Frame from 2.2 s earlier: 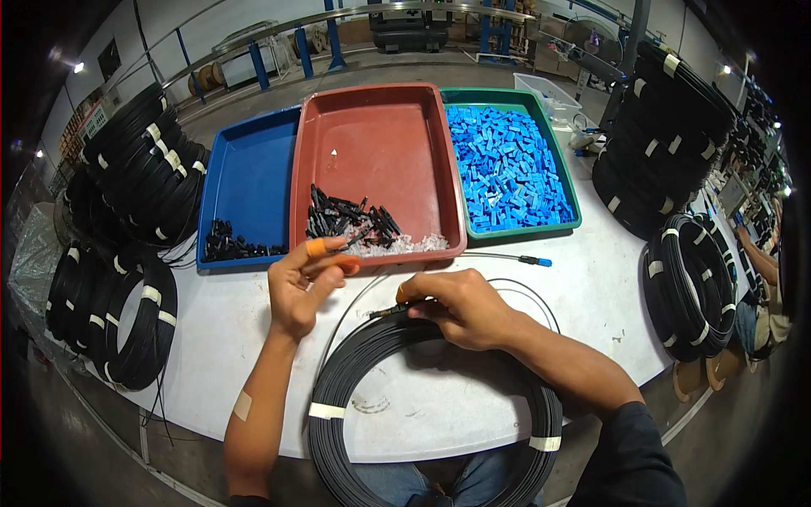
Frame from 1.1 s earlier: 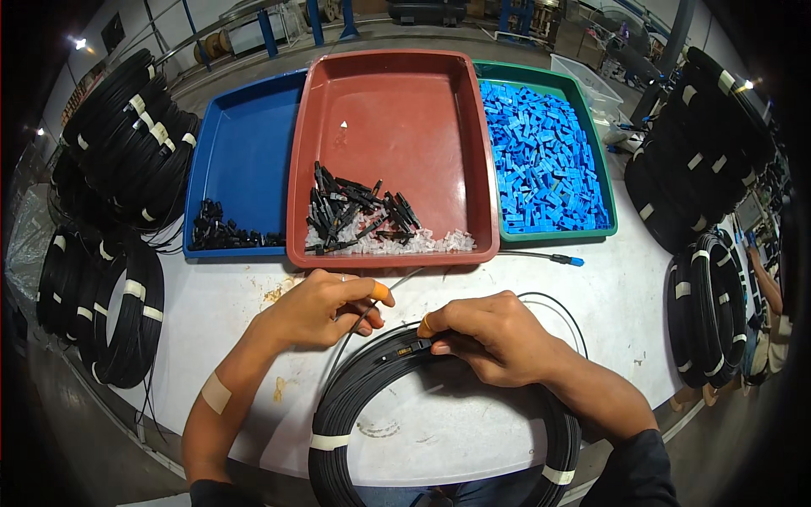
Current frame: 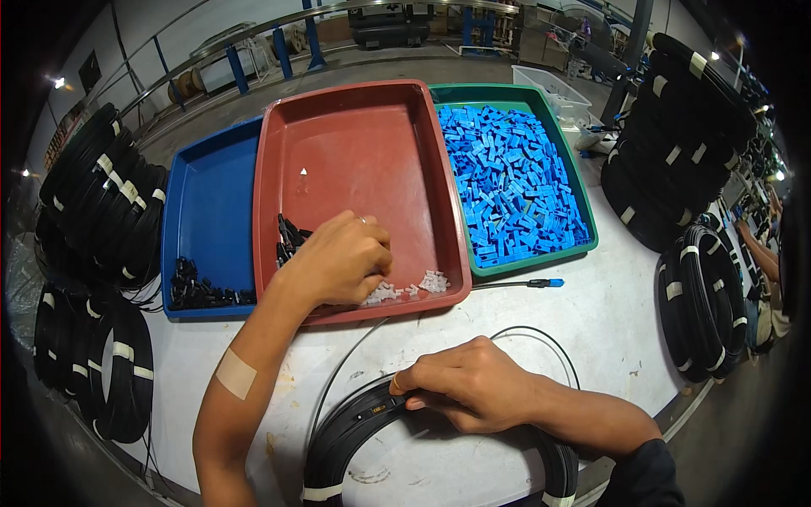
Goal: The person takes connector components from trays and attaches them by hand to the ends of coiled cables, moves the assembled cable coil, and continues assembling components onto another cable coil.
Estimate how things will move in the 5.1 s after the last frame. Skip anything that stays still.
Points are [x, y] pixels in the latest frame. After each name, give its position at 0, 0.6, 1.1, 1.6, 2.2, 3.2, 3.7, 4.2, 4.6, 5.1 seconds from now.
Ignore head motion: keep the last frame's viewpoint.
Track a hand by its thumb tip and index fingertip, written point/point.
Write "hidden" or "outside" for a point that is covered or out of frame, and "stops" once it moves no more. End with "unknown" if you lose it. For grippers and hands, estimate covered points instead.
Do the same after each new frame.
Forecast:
black cable coil with tape bands: [438, 463] [443, 475] [438, 489] [436, 486] [440, 481] [440, 491] [440, 489] [438, 489] [441, 480] [444, 472]
small clear plastic cap: hidden [375, 280] [371, 348] [375, 350] [376, 369] hidden hidden hidden hidden hidden
left hand: [382, 283]/[383, 277] [373, 288]/[372, 280] [363, 358]/[361, 345] [366, 359]/[365, 348] [377, 389]/[370, 354] [401, 413]/[389, 343] [397, 408]/[394, 343] [395, 409]/[398, 344] [399, 418]/[372, 340] [416, 308]/[402, 257]
right hand: [411, 405]/[403, 388] [426, 338]/[423, 327] [429, 348]/[429, 333] [431, 350]/[431, 337] [428, 349]/[421, 340] [427, 372]/[415, 369] [426, 371]/[414, 367] [429, 366]/[414, 365] [416, 367]/[403, 358] [392, 371]/[385, 358]

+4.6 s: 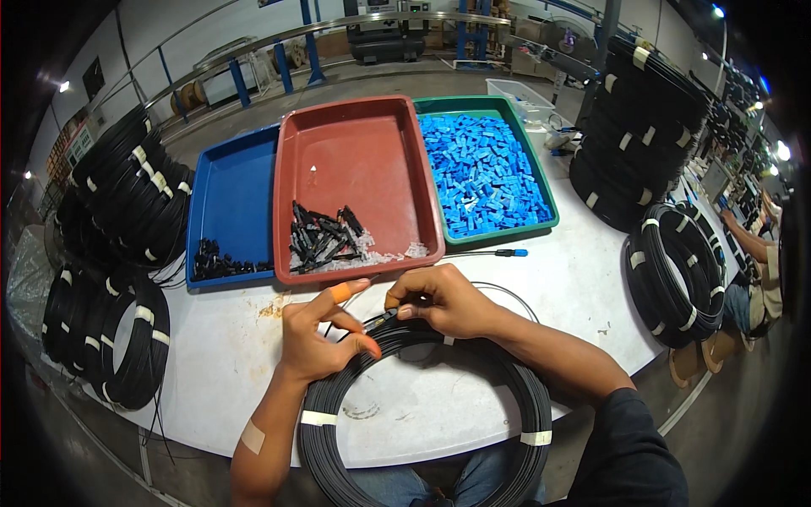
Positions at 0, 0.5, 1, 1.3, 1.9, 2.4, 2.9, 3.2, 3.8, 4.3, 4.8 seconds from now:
black cable coil with tape bands: [426, 418] [429, 414] [433, 381] [430, 371] [426, 406] [426, 414] stops
small blue connector housing: hidden hidden hidden hidden [453, 174] [327, 271] [350, 297] [350, 296] [352, 300] [363, 308] [343, 297]
left hand: [387, 351]/[366, 282] [396, 247]/[387, 215] [477, 197]/[486, 191] [489, 189]/[496, 181] [461, 158]/[464, 150] [331, 281]/[330, 253] [356, 306]/[347, 291] [358, 305]/[351, 291] [364, 312]/[349, 293] [370, 318]/[360, 300] [354, 306]/[341, 289]
right hand: [402, 313]/[391, 304] [382, 316]/[377, 305] [375, 330]/[370, 323] [377, 330]/[375, 324] [384, 321]/[376, 311] [398, 299]/[391, 287] [406, 301]/[397, 287] [406, 304]/[388, 289] [414, 311]/[379, 297] [426, 328]/[381, 311] [410, 290]/[405, 279]

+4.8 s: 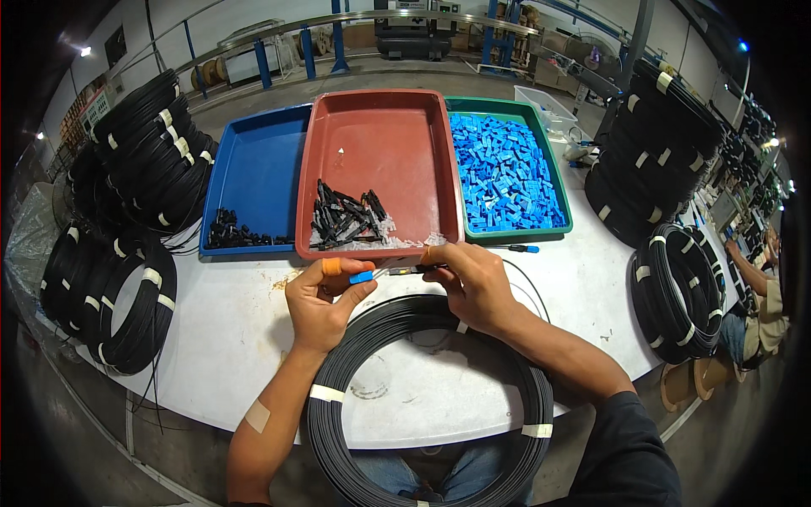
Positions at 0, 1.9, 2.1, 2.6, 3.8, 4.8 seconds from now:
small blue connector housing: [362, 276] [382, 300] [382, 300] [380, 289] hidden hidden
left hand: [373, 286]/[361, 268] [396, 304]/[392, 276] [395, 305]/[391, 277] [395, 302]/[386, 273] [396, 307]/[392, 295] [395, 310]/[390, 304]
right hand: [428, 276]/[426, 264] [425, 288]/[435, 287] [424, 291]/[432, 291] [416, 285]/[419, 278] [419, 293]/[420, 287] [414, 309]/[412, 296]

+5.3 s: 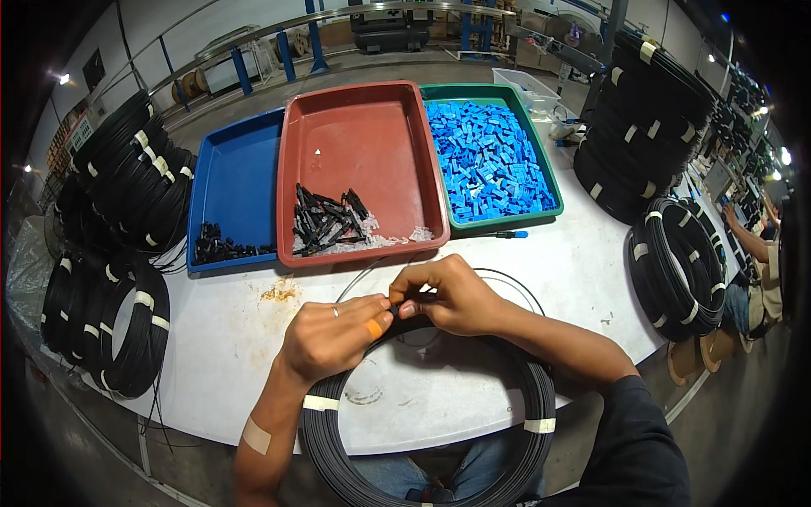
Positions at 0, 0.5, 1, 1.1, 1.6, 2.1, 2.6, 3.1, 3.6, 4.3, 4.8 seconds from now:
left hand: [382, 319]/[384, 317] [387, 320]/[383, 319] [380, 312]/[374, 302] [381, 310]/[375, 303] [379, 308]/[372, 297] [383, 315]/[377, 312] [381, 314]/[372, 305] [379, 323]/[375, 322] [374, 318]/[373, 317] [367, 296]/[361, 288] [316, 306]/[310, 297]
right hand: [401, 313]/[397, 299] [410, 308]/[398, 297] [410, 300]/[401, 292] [413, 299]/[400, 291] [404, 298]/[398, 288] [414, 304]/[396, 293] [409, 303]/[399, 292] [405, 313]/[393, 302] [402, 304]/[394, 295] [399, 278]/[395, 262] [395, 269]/[385, 252]

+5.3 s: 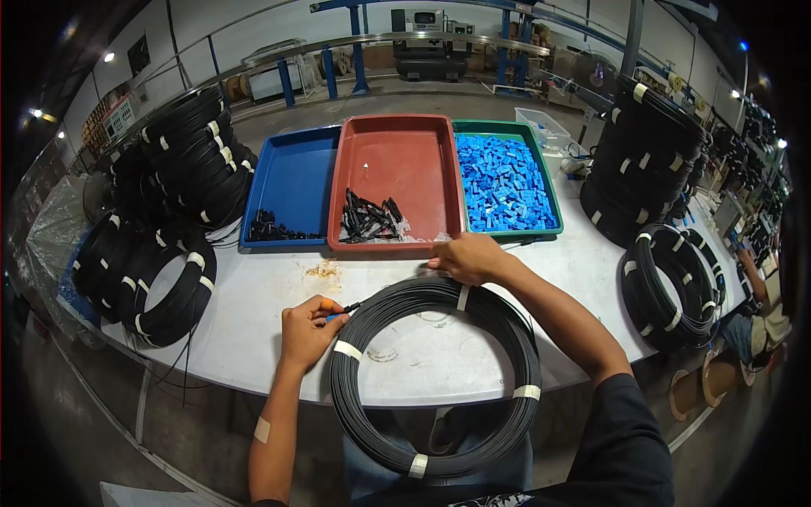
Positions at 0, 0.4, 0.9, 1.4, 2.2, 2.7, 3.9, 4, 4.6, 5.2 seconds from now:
black cable coil with tape bands: [435, 375] [436, 374] [431, 377] [444, 370] [666, 313] [677, 285] [675, 284] [676, 286] [677, 263] [677, 263]
left hand: [344, 317]/[339, 312] [349, 319]/[346, 312] [362, 355]/[343, 313] [352, 387]/[331, 331] [601, 277]/[599, 240] [636, 251]/[639, 228] [638, 255]/[625, 232] [639, 256]/[625, 231] [473, 318]/[459, 310] [307, 440]/[300, 434]
right hand: [429, 268]/[436, 262] [509, 294]/[500, 274] [532, 345]/[529, 320] [497, 389]/[527, 339] [685, 381]/[710, 360] [695, 335]/[712, 325] [699, 331]/[711, 316] [700, 331]/[712, 315] [641, 300]/[649, 283] [387, 355]/[377, 343]

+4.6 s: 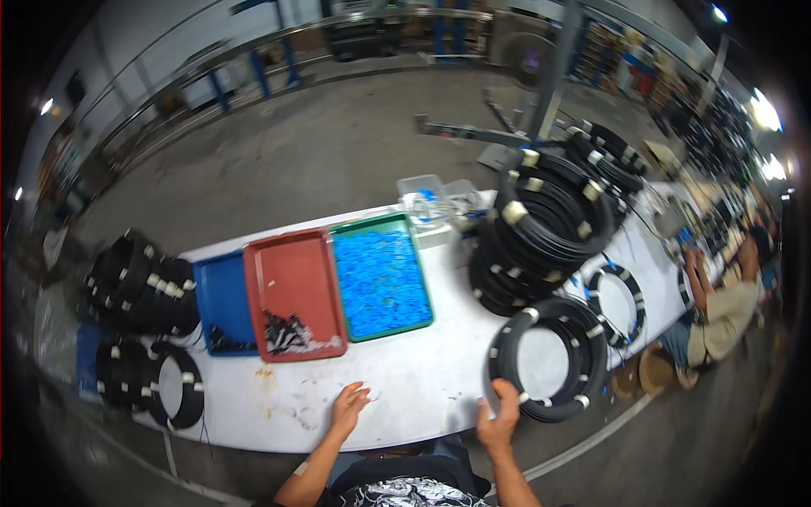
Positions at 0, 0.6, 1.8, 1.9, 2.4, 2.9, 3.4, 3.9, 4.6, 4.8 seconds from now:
black cable coil with tape bands: [175, 385] [175, 385] [192, 393] [206, 405] [302, 434] [346, 423] [351, 418] [356, 418] [356, 419] [349, 425]
left hand: [367, 394]/[362, 382] [287, 466]/[283, 462] [187, 424]/[165, 424] [199, 437]/[176, 438] [276, 464]/[245, 452] [300, 415]/[280, 395] [316, 386]/[302, 363] [299, 464]/[293, 456] [317, 474]/[286, 457] [335, 465]/[298, 446]
right hand: [484, 402]/[498, 387] [315, 423]/[310, 414] [204, 366]/[201, 338] [218, 376]/[213, 349] [327, 412]/[325, 385] [388, 439]/[389, 428] [390, 463]/[405, 447] [408, 425]/[433, 399] [378, 384]/[368, 358] [382, 387]/[373, 362]

